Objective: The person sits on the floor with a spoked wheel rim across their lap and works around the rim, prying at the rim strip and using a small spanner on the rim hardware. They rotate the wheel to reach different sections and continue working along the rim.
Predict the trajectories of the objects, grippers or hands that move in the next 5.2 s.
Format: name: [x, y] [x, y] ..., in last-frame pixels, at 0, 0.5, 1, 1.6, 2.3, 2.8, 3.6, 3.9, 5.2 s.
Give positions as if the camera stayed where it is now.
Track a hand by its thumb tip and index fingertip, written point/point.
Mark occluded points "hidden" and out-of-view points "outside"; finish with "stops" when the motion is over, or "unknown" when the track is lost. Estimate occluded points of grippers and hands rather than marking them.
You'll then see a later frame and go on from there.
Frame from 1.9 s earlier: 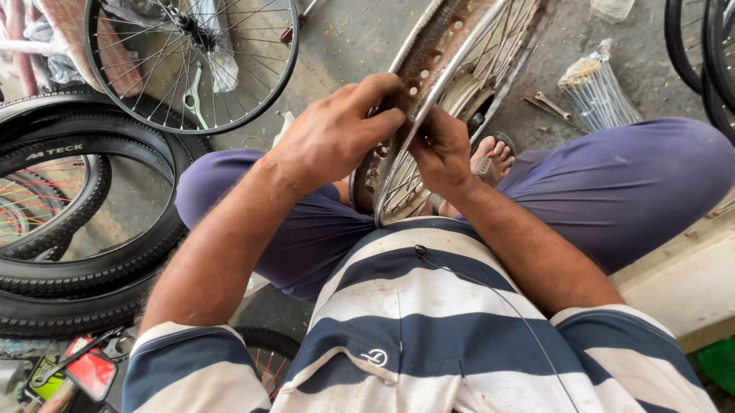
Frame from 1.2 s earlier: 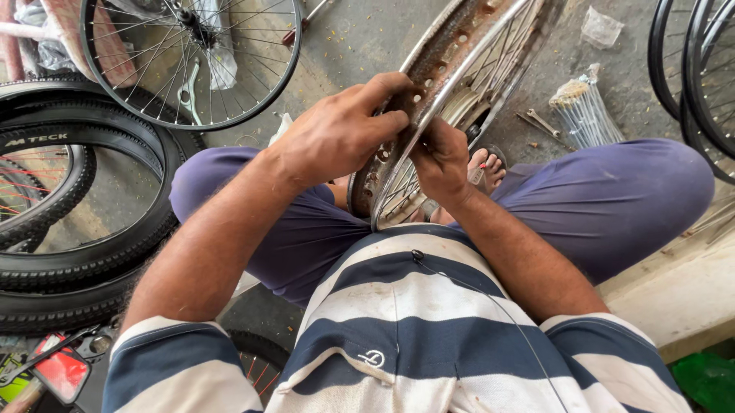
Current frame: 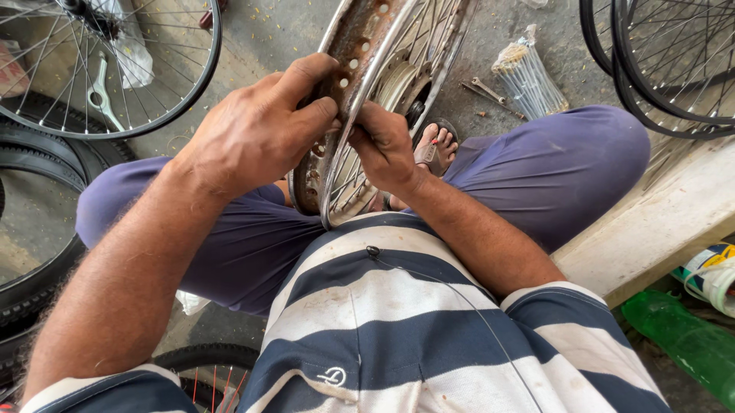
rusty spoked wheel with hub: [381, 92] [389, 81] [385, 73] [384, 82] [382, 89] [345, 78] [337, 93] [326, 95] [333, 92]
small spoke nipple: hidden hidden hidden hidden hidden [299, 42] [282, 49] [295, 60] [297, 47]
left hand: [317, 129]/[328, 109] [309, 129]/[331, 107] [315, 115]/[325, 102] [313, 118]/[331, 96] [329, 125]/[332, 100] [279, 32]/[282, 45] [271, 46]/[274, 57] [288, 59]/[277, 58] [287, 45]/[282, 49]
right hand: [346, 126]/[336, 116] [344, 123]/[339, 110] [346, 115]/[337, 108] [348, 114]/[342, 102] [350, 123]/[345, 108] [338, 136]/[333, 129] [418, 81]/[418, 101] [398, 99]/[405, 106] [355, 163]/[341, 154]

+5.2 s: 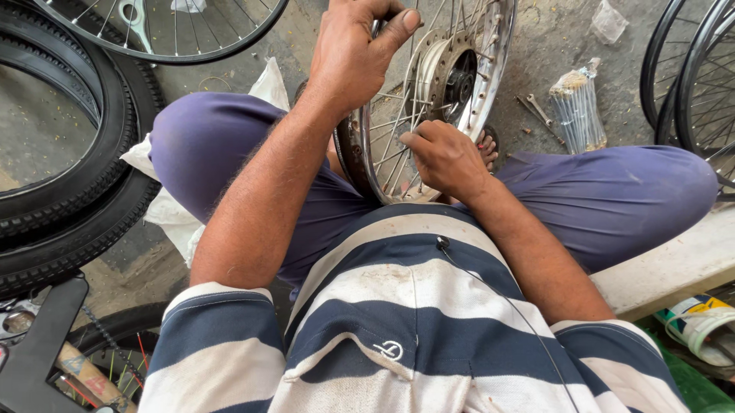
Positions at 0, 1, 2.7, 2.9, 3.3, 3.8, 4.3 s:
rusty spoked wheel with hub: [427, 78] [423, 78] [450, 104] [445, 113] [458, 118] [437, 115] [474, 96]
left hand: [415, 19]/[401, 21] [423, 17]/[406, 15] [443, 67]/[449, 54] [440, 68]/[446, 54] [421, 46]/[432, 38] [433, 71]/[434, 60] unknown
right hand: [416, 153]/[406, 141] [466, 43]/[481, 43] outside [478, 4]/outside [484, 7]/outside [478, 16]/[463, 6] outside

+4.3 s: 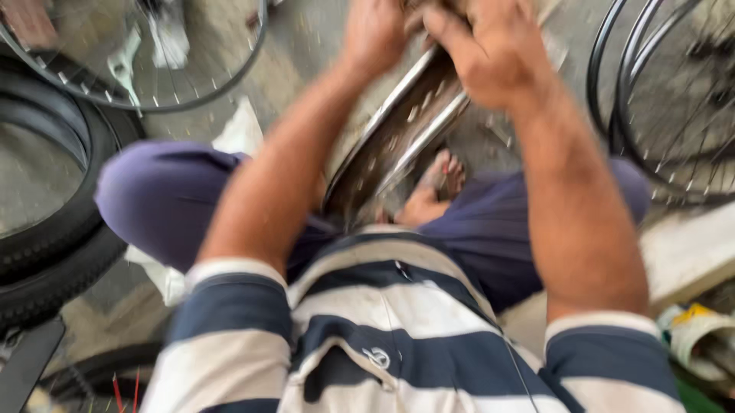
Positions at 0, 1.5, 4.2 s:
rusty spoked wheel with hub: [408, 120] [414, 140] [455, 166]
right hand: [438, 28]/[425, 21] [454, 24]/[482, 45] [462, 135]/[486, 105]

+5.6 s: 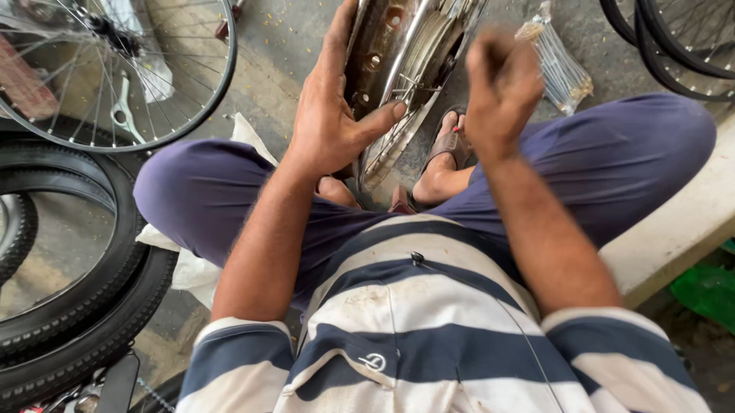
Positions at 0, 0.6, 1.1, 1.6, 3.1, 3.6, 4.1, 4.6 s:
rusty spoked wheel with hub: [408, 63] [488, 83] hidden hidden [468, 17] [473, 17] [476, 21] [474, 14]
old metal spoke: hidden hidden hidden hidden [546, 2] [540, 5] [537, 2] outside
left hand: [402, 111]/[346, 10] [420, 51]/[422, 21] [292, 28]/[306, 27] unknown
right hand: [478, 45]/[485, 39] [523, 54]/[543, 16] unknown

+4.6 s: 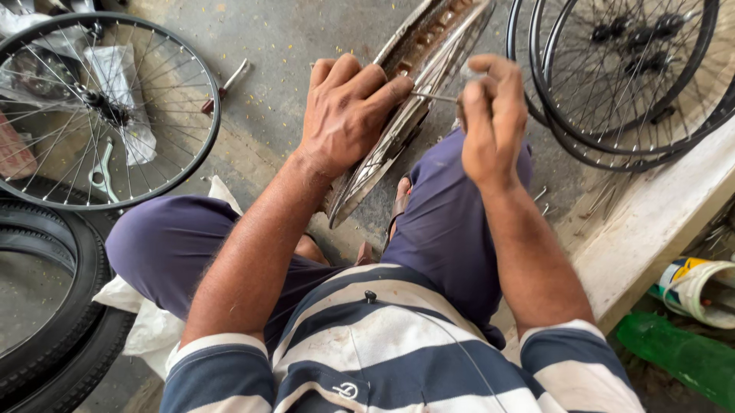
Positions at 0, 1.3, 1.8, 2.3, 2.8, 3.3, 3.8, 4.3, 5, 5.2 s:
rusty spoked wheel with hub: [404, 106] [381, 102] [388, 105] [365, 134] [363, 135] [320, 142] [324, 143] [326, 141] [339, 182] [339, 182]
old metal spoke: hidden hidden hidden hidden hidden [373, 138] [381, 123] [441, 143] [328, 85] [333, 83]
left hand: [402, 103]/[410, 84] [284, 117]/[251, 47] [316, 92]/[292, 48] [360, 128]/[320, 82] [413, 201]/[353, 116] [353, 139]/[327, 84] [353, 125]/[328, 90] [337, 110]/[319, 97] [281, 93]/[290, 75] [307, 70]/[321, 82]
right hand: [475, 86]/[471, 74] [515, 208]/[524, 203] [444, 185]/[446, 183] [528, 57]/[525, 51] [467, 38]/[472, 33] [376, 142]/[379, 131] [400, 130]/[400, 125] [496, 133]/[492, 137] [354, 107]/[356, 102] [341, 135]/[354, 121]

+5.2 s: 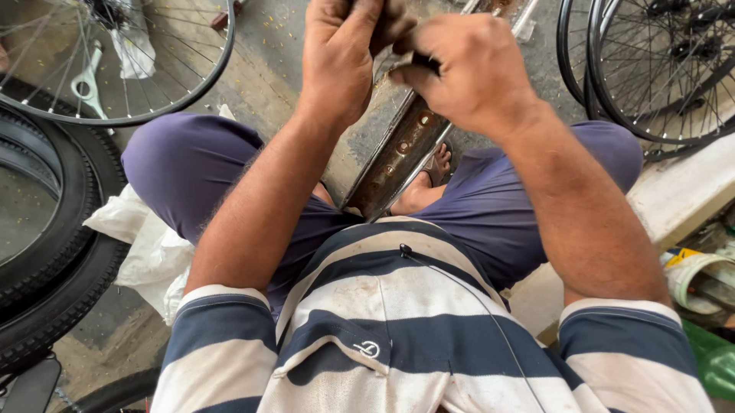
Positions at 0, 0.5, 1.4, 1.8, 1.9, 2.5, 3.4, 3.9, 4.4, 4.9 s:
rusty spoked wheel with hub: [419, 126] [419, 126] [419, 126] [419, 126] [419, 126] [419, 126] [419, 126] [450, 81] [436, 68] [450, 64]
old metal spoke: [395, 7] [409, 4] [395, 18] [391, 15] [393, 16] [405, 12] [377, 20] hidden hidden hidden
thin metal spoke key with ring end: [482, 181] [482, 181] [482, 181] [482, 181] [482, 181] [482, 181] [482, 181] [482, 181] [482, 181] [490, 167]
left hand: outside/[387, 2] [381, 48]/[383, 31] [368, 45]/[366, 34] [368, 44]/[363, 32] [367, 43]/[362, 30] [365, 39]/[360, 26] [368, 35]/outside [372, 86]/[348, 33] [352, 84]/[306, 28] [372, 80]/[322, 23]
right hand: [401, 69]/[418, 54] outside outside outside/[451, 4] outside/[448, 3] outside/[450, 2] outside unknown

